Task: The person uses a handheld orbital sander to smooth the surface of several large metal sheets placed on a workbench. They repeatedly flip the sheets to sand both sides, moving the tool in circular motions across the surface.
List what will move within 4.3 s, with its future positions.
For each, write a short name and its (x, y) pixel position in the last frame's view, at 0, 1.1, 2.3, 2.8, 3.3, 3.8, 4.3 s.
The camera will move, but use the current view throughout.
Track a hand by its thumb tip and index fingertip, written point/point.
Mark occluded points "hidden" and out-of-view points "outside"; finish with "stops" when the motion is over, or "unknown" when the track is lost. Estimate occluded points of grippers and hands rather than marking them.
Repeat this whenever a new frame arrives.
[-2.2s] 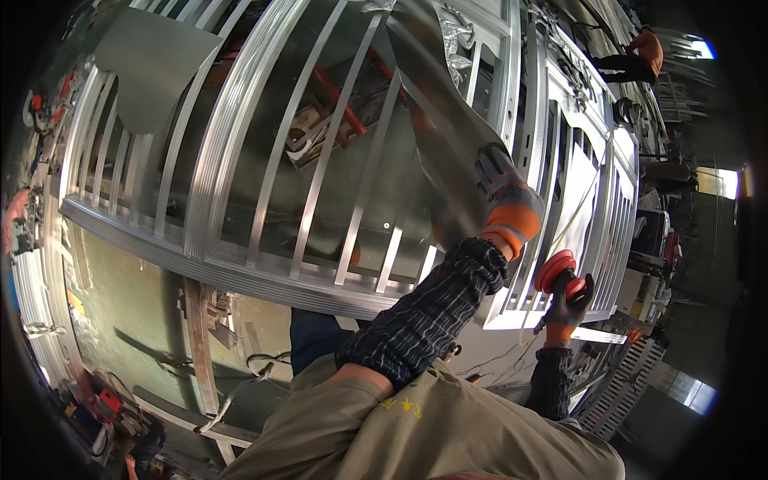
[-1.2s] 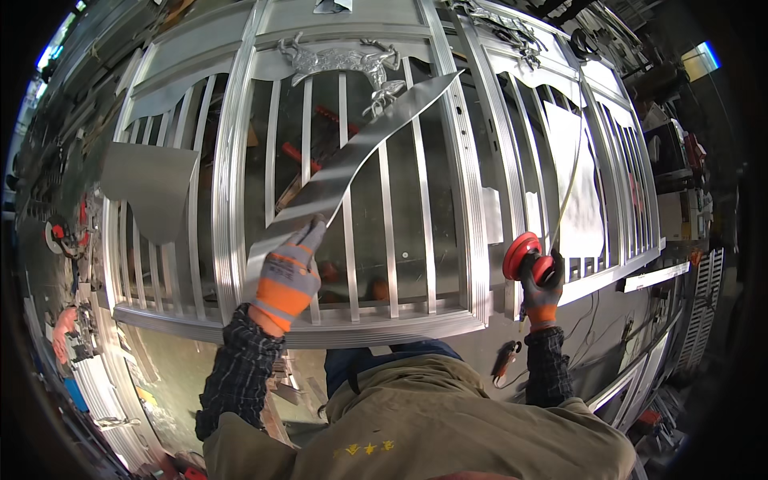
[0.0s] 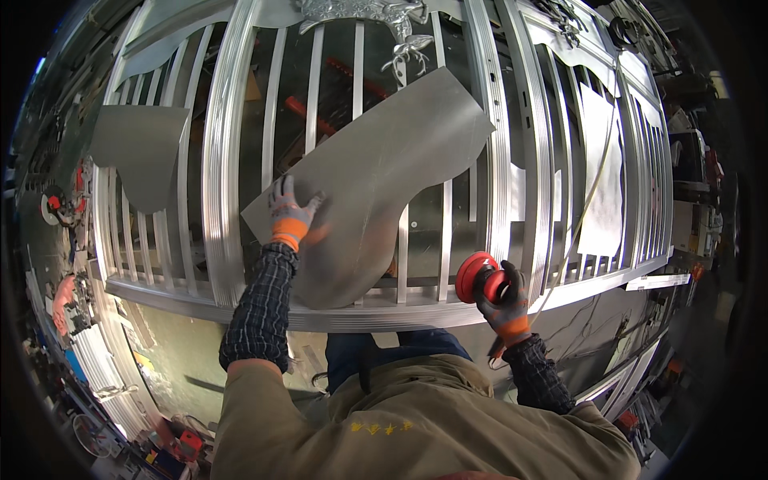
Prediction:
large curved metal sheet: (366, 180) (294, 195) (341, 178) (345, 177) (347, 175) (348, 179) (354, 181)
red orbital sander: (482, 280) (457, 267) (417, 224) (423, 195) (426, 187) (438, 220) (435, 247)
left hand: (315, 201)/(288, 179) (209, 264)/(205, 248) (311, 236)/(291, 237) (312, 235)/(293, 237) (310, 232)/(293, 235) stops
right hand: (478, 294)/(503, 263) (456, 283)/(477, 250) (411, 240)/(426, 209) (419, 211)/(435, 183) (422, 207)/(439, 179) (434, 239)/(449, 210) (433, 265)/(444, 233)

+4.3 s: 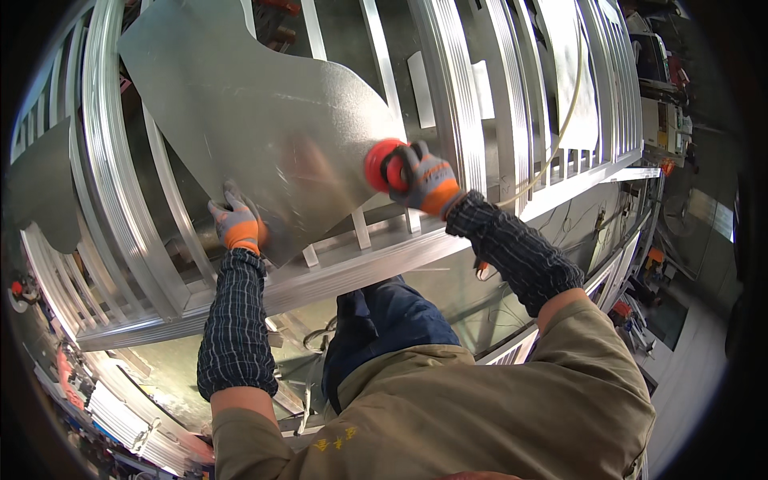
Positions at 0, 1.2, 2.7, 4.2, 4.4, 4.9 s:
red orbital sander: (389, 167) (384, 165) (277, 229) (206, 158) (242, 209) (297, 214)
left hand: (227, 189)/(209, 202) (228, 180)/(212, 192) (243, 270)/(229, 259) (250, 275)/(235, 262) stops
right hand: (392, 190)/(398, 147) (378, 192)/(388, 150) (296, 247)/(268, 223) (208, 178)/(203, 140) (256, 226)/(234, 190) (317, 231)/(297, 191)

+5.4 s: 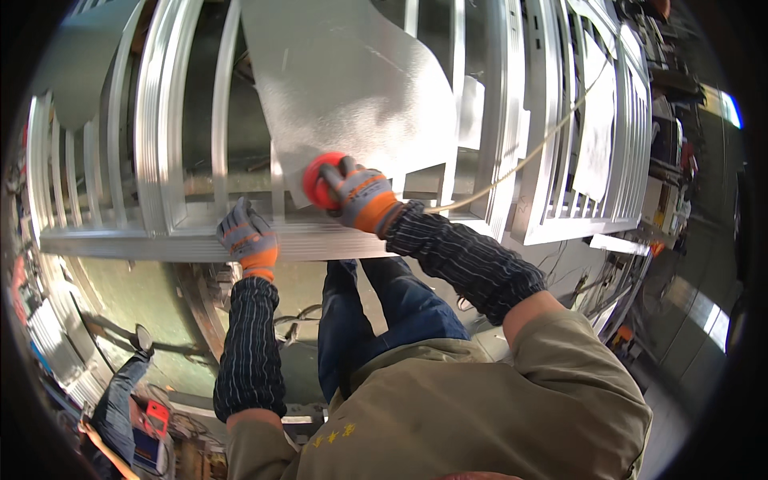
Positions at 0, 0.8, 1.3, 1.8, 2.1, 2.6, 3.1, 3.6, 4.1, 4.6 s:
large curved metal sheet: (336, 66) (327, 61) (320, 61) (319, 59) (320, 62) (324, 64) (329, 61) (329, 60) (329, 55) (335, 55)
red orbital sander: (326, 181) (420, 49) (398, 41) (383, 28) (347, 127) (325, 150) (310, 119) (289, 98) (266, 92) (277, 49)
left hand: (256, 212)/(243, 193) (275, 163)/(260, 159) (277, 170)/(266, 164) (279, 171)/(267, 164) (278, 174)/(267, 168) (276, 174)/(267, 166) (278, 171)/(270, 167) (282, 171)/(273, 170) (285, 174)/(278, 172) (291, 178)/(284, 176)
right hand: (341, 205)/(337, 164) (405, 63)/(427, 40) (387, 58)/(409, 32) (374, 48)/(392, 18) (354, 146)/(348, 103) (335, 166)/(318, 125) (319, 135)/(309, 93) (296, 115)/(284, 73) (272, 105)/(261, 67) (280, 61)/(278, 27)

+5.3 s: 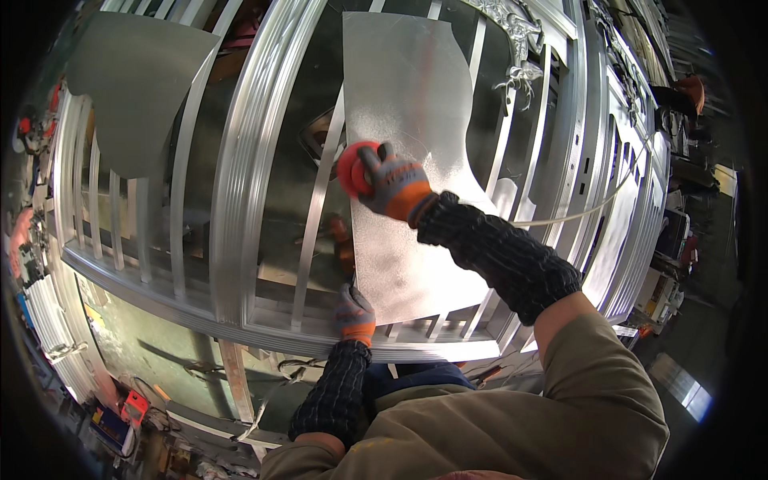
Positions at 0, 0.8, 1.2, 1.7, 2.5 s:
large curved metal sheet: (410, 172) (407, 169) (401, 168) stops
red orbital sander: (362, 169) (422, 131) (404, 184) (438, 188) (458, 97)
left hand: (355, 290)/(349, 284) (362, 227)/(343, 217) (351, 226)/(340, 218) (352, 229)/(335, 220) (351, 230)/(337, 225)
right hand: (365, 197)/(365, 157) (417, 145)/(434, 110) (407, 202)/(411, 160) (436, 203)/(450, 165) (453, 110)/(472, 86)

